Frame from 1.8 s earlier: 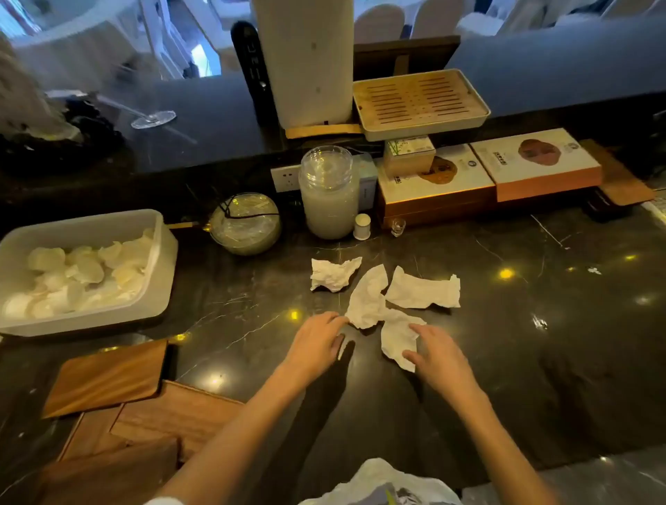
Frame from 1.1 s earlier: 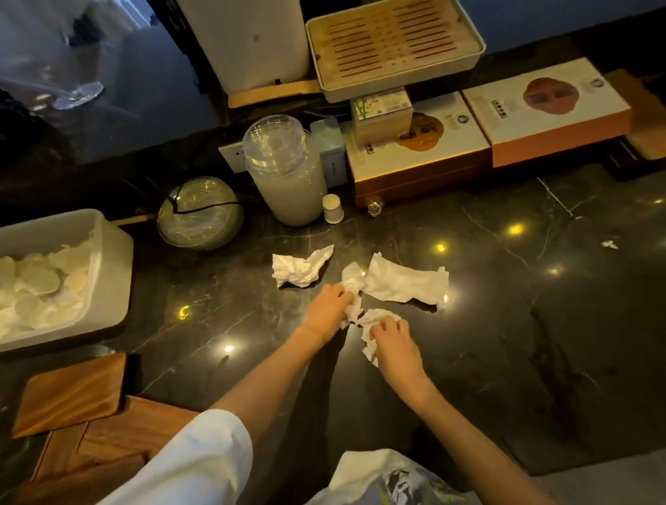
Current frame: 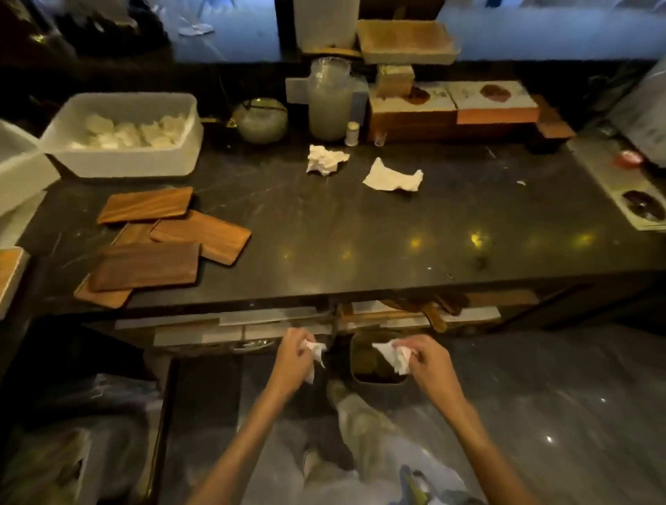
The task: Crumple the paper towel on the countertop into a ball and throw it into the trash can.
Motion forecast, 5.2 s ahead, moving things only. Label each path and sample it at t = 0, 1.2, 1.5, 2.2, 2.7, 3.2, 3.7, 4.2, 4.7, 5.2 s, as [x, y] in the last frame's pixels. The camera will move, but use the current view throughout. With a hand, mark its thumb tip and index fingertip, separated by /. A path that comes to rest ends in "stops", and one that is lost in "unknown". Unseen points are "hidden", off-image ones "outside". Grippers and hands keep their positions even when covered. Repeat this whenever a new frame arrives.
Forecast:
white paper towel: [313, 355] [371, 370] [363, 370] [370, 352] stops
white paper towel: [394, 355] [410, 376] [395, 367] [375, 368] stops
crumpled white paper towel: [326, 159] [326, 159] [326, 159] [326, 159] [326, 159] [326, 159] [326, 159] [326, 159] [339, 156] [337, 163]
left hand: [308, 351]/[317, 348] [369, 370]/[368, 360] [356, 364]/[362, 368] [371, 366]/[372, 360] [364, 371]/[363, 367] [349, 345]/[348, 324] [339, 192]/[337, 180] [323, 144]/[323, 137] [333, 157]/[335, 150] [326, 166]/[333, 161]
right hand: [409, 355]/[392, 347] [413, 375]/[412, 366] [395, 367]/[392, 364] [384, 368]/[383, 358] [387, 367]/[383, 349] [396, 358]/[402, 321] [399, 201]/[405, 185] [379, 150]/[391, 143] [375, 167]/[389, 170] [378, 179]/[382, 179]

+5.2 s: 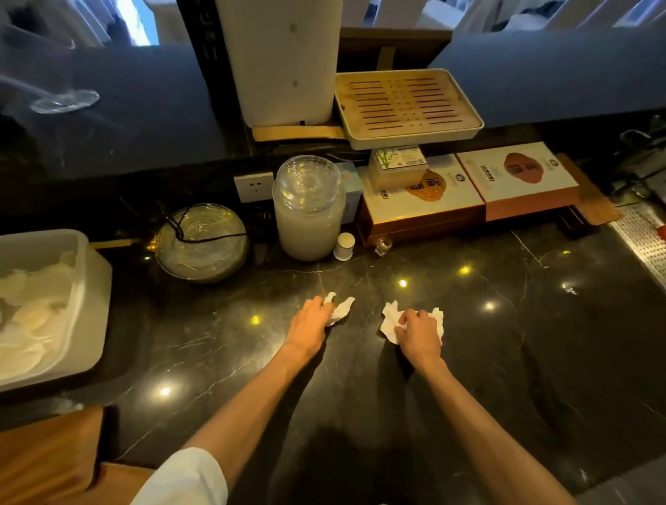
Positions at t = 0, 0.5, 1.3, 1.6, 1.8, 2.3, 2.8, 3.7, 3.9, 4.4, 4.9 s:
crumpled white paper towel: [337, 308] [325, 370] outside outside outside outside outside outside outside outside hidden
white paper towel: [406, 323] [406, 382] outside outside outside outside outside [404, 503] [404, 503] [404, 503] hidden
left hand: [323, 322]/[331, 308] [316, 366]/[330, 352] outside outside outside outside outside [397, 498]/[392, 479] outside/[390, 497] outside outside
right hand: [399, 326]/[403, 321] [422, 392]/[410, 386] outside outside outside outside outside outside/[398, 482] [411, 504]/[403, 492] outside outside

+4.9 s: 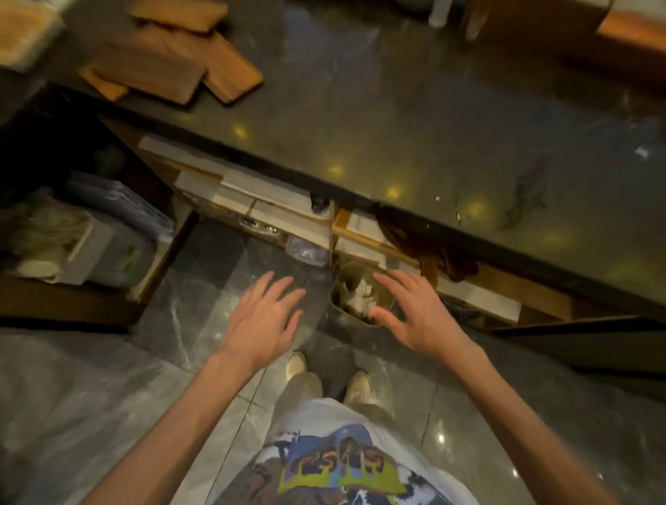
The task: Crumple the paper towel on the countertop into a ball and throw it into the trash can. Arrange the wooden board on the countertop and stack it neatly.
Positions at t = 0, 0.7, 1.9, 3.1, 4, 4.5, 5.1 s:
dark brown wooden board: [148, 69] [148, 69] [163, 81] [314, 98] [372, 176] [378, 181] [411, 203]
left hand: [299, 313]/[302, 290] [91, 198]/[100, 168] [89, 20]/[104, 29] [235, 16]/[233, 4] [315, 118]/[320, 111] [313, 99]/[319, 97] [156, 6]/[168, 11]
right hand: [373, 308]/[378, 271] [178, 186]/[186, 146] [172, 42]/[185, 48] [342, 71]/[332, 51] [412, 157]/[418, 153] [406, 151]/[421, 149] [235, 46]/[236, 50]

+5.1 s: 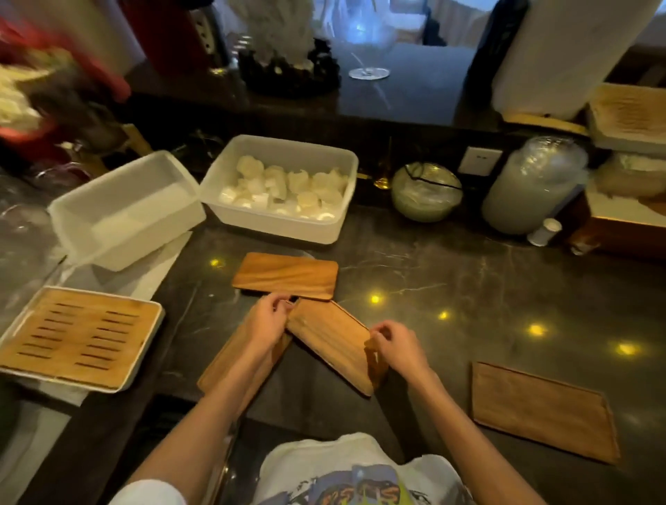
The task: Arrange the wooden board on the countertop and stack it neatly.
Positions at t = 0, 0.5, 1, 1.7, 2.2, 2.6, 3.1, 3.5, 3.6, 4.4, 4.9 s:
orange-brown wooden board: [286, 276] [291, 276] [311, 276] [467, 359] [525, 409] [523, 404] [524, 407] [524, 406] [525, 406] [561, 409] [561, 409]
left hand: [281, 304]/[290, 301] [244, 269]/[242, 266] [255, 268]/[257, 260] [416, 327]/[425, 326] [480, 381]/[483, 375] [485, 382]/[486, 379] [483, 385]/[483, 380] [486, 384]/[483, 379] [487, 384]/[483, 375] [292, 321]/[298, 317] [290, 313]/[293, 309]
right hand: [373, 332]/[371, 331] [338, 284]/[338, 290] [364, 290]/[364, 285] [549, 377]/[545, 368] [623, 432]/[618, 417] [626, 426]/[623, 410] [624, 430]/[619, 416] [625, 430]/[619, 418] [624, 429]/[620, 417] [398, 370]/[396, 368] [388, 377]/[388, 377]

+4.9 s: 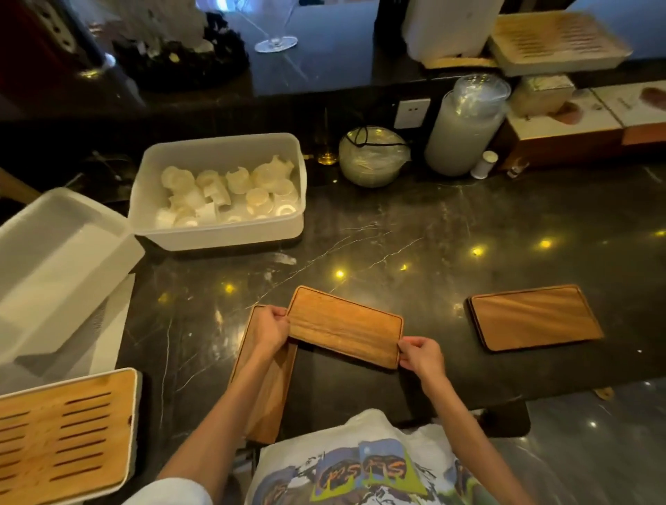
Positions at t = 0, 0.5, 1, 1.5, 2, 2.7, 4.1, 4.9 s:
light brown wooden board: [344, 327] [411, 306] [520, 320] [518, 313] [514, 318] [504, 317] [514, 312] [514, 312]
brown wooden board: [268, 380] [268, 380] [268, 380] [268, 380] [268, 380] [268, 380] [268, 380] [274, 366]
left hand: [285, 320]/[286, 315] [349, 310]/[350, 304] [474, 330]/[476, 324] [493, 333]/[496, 328] [483, 332]/[490, 330] [491, 320]/[484, 314] [391, 330]/[389, 317] [231, 418]/[220, 412]
right hand: [401, 342]/[401, 342] [479, 314]/[479, 310] [596, 322]/[594, 319] [592, 305]/[588, 300] [597, 317]/[593, 311] [598, 307]/[590, 295] [449, 325]/[433, 309] [311, 326]/[302, 316]

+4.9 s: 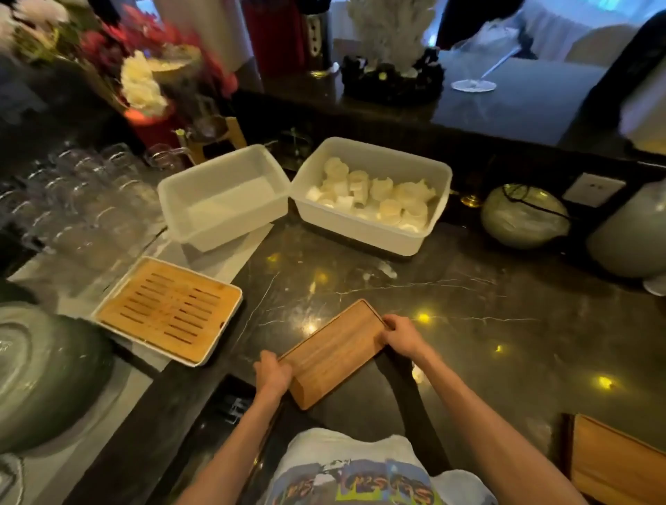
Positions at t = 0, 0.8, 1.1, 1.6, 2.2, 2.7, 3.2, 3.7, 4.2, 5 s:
brown wooden board: [335, 352] [634, 476] [662, 490] [665, 491] [661, 489] outside outside [656, 486] outside outside
left hand: [284, 370]/[278, 361] [546, 408]/[549, 393] [589, 439]/[587, 419] [600, 447]/[586, 415] [597, 451]/[583, 435] [618, 480]/[612, 448] [614, 473]/[612, 451] [600, 461]/[582, 440] [591, 458]/[591, 420] [663, 493]/[659, 460]
right hand: [382, 337]/[378, 325] outside outside outside outside outside outside outside outside outside

